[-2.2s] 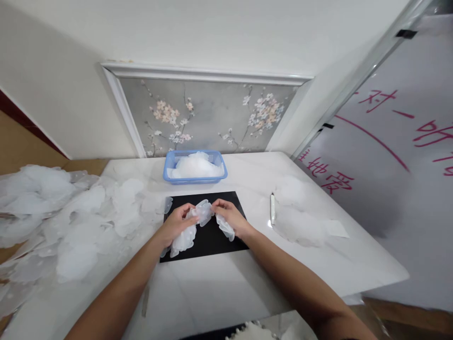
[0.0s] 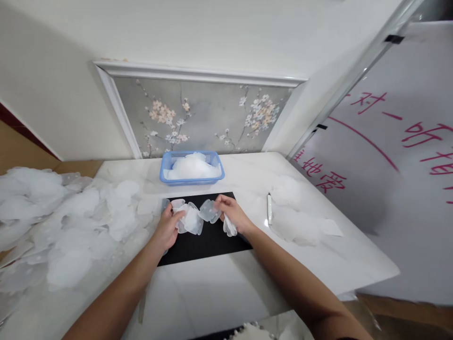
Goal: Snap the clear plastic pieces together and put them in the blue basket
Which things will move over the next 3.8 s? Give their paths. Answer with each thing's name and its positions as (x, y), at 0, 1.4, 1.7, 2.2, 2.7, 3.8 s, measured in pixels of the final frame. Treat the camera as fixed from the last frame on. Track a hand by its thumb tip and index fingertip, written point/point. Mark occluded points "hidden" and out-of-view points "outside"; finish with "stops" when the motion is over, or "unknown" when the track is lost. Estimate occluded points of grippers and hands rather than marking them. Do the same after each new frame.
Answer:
stack of translucent plastic pieces: (188, 218) (181, 213) (182, 212) (186, 212) stops
left hand: (189, 210)/(183, 202) (176, 210)/(174, 199) (176, 212)/(174, 199) (181, 212)/(180, 200) (190, 212)/(184, 200) (185, 212)/(181, 201)
right hand: (214, 202)/(218, 205) (213, 216)/(211, 208) (215, 212)/(214, 212) (228, 207)/(233, 211) (207, 210)/(207, 211) (220, 205)/(219, 204)

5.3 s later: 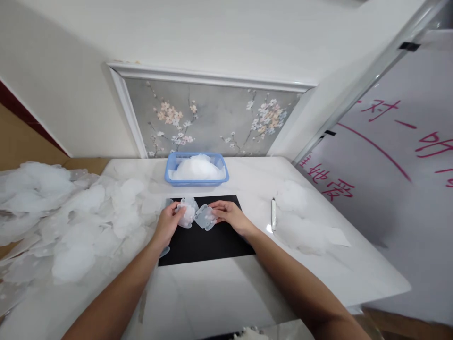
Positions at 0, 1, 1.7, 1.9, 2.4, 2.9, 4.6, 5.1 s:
stack of translucent plastic pieces: (187, 212) (188, 215) (190, 225) (190, 225) (192, 226) (198, 228) (194, 228) (190, 229)
bunch of clear plastic pieces: (206, 217) (213, 219) (227, 220) (227, 219) (226, 228) (220, 235) (234, 223) (231, 222)
left hand: (188, 207)/(188, 206) (189, 212)/(191, 205) (190, 223)/(196, 205) (188, 226)/(197, 205) (196, 215)/(198, 203) (203, 218)/(204, 218) outside (187, 224)/(189, 216)
right hand: (211, 210)/(208, 207) (214, 210)/(213, 205) (214, 205)/(212, 208) (214, 204)/(211, 208) (208, 215)/(209, 216) (206, 222)/(206, 221) (217, 208)/(220, 210) (220, 210)/(216, 209)

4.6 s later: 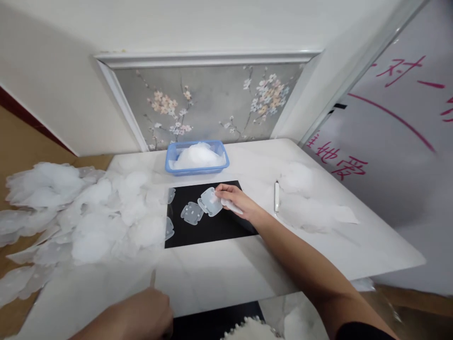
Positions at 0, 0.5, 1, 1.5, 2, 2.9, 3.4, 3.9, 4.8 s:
stack of translucent plastic pieces: (192, 213) (190, 215) (181, 201) (185, 206) (182, 205) (178, 203) (177, 201) (179, 200) (169, 200)
bunch of clear plastic pieces: (231, 206) (230, 206) (220, 212) (208, 219) (222, 208) (218, 213) (226, 207) (220, 207) (219, 215)
left hand: outside (188, 210)/(189, 203) (180, 197)/(183, 193) (171, 190)/(187, 190) (161, 199)/(163, 199) (166, 189)/(180, 191) (176, 204)/(180, 193) (165, 190)/(180, 190) (168, 204)/(171, 189)
right hand: (214, 193)/(217, 195) (219, 195)/(215, 195) (210, 203)/(212, 201) (194, 207)/(193, 206) (209, 200)/(202, 194) (204, 202)/(206, 203) (211, 199)/(207, 196) (211, 193)/(212, 194) (202, 198)/(203, 202)

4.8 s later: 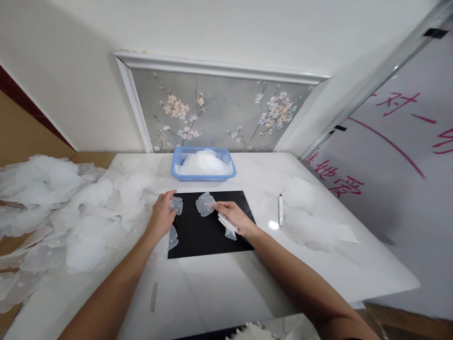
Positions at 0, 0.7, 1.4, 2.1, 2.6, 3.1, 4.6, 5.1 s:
stack of translucent plastic pieces: (176, 205) (187, 213) (192, 211) (161, 243) (179, 218) (181, 213) (182, 207) (171, 207)
bunch of clear plastic pieces: (228, 225) (229, 225) (217, 233) (234, 219) hidden hidden hidden hidden
left hand: (173, 208)/(177, 193) (188, 205)/(185, 201) (181, 201)/(188, 197) (150, 249)/(160, 239) (184, 212)/(181, 200) (180, 203)/(179, 197) (183, 203)/(188, 201) (167, 193)/(186, 192)
right hand: (212, 205)/(211, 210) (214, 206)/(210, 207) (205, 212)/(201, 212) (215, 197)/(217, 199) (190, 153)/(194, 155) (193, 181)/(194, 177) (215, 201)/(218, 201) (225, 188)/(211, 194)

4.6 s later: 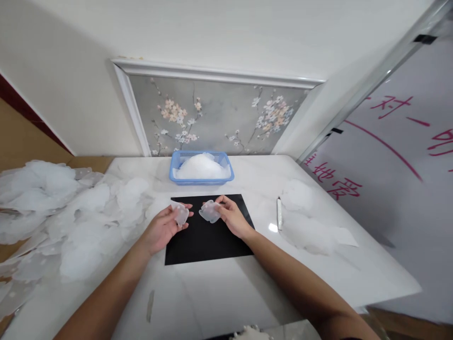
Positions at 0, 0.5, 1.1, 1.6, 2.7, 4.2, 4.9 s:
stack of translucent plastic pieces: (180, 212) (169, 211) (173, 214) (175, 216) (167, 212) (190, 213) (193, 213)
bunch of clear plastic pieces: (210, 211) (208, 211) (207, 214) (212, 209) hidden (222, 219) (218, 227)
left hand: (181, 208)/(186, 206) (165, 198)/(184, 196) (171, 201)/(188, 201) (173, 202)/(192, 201) (166, 214)/(166, 201) (179, 200)/(187, 203) (181, 203)/(189, 201)
right hand: (214, 206)/(216, 206) (224, 192)/(210, 198) (219, 203)/(213, 203) (213, 206)/(210, 206) (179, 220)/(181, 211) (216, 207)/(223, 211) (203, 215)/(204, 216)

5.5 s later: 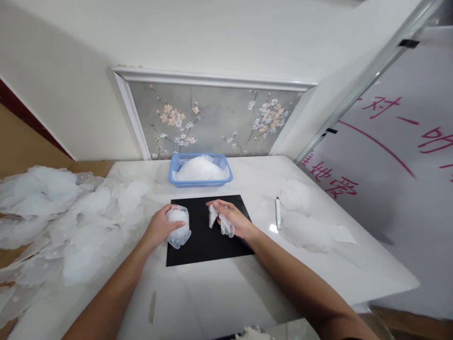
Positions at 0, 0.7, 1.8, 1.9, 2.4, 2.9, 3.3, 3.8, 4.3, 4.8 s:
stack of translucent plastic pieces: (178, 227) (180, 218) (181, 218) (181, 217) (183, 217) (185, 219) (181, 216) (178, 215) (181, 215) (185, 220)
bunch of clear plastic pieces: (225, 224) (218, 226) (227, 225) (228, 224) (228, 220) (211, 231) (218, 222) (226, 226) (228, 226) (219, 230)
left hand: (186, 221)/(180, 207) (179, 207)/(182, 200) (177, 220)/(183, 200) (180, 219)/(182, 199) (184, 215)/(181, 197) (186, 214)/(185, 199) (181, 211)/(182, 198) (178, 217)/(178, 198) (183, 218)/(179, 196) (190, 222)/(188, 202)
right hand: (212, 204)/(213, 209) (206, 208)/(208, 212) (215, 204)/(213, 208) (217, 201)/(214, 211) (225, 194)/(216, 203) (200, 225)/(195, 222) (212, 212)/(205, 215) (212, 207)/(216, 211) (215, 207)/(212, 208) (208, 220)/(201, 221)

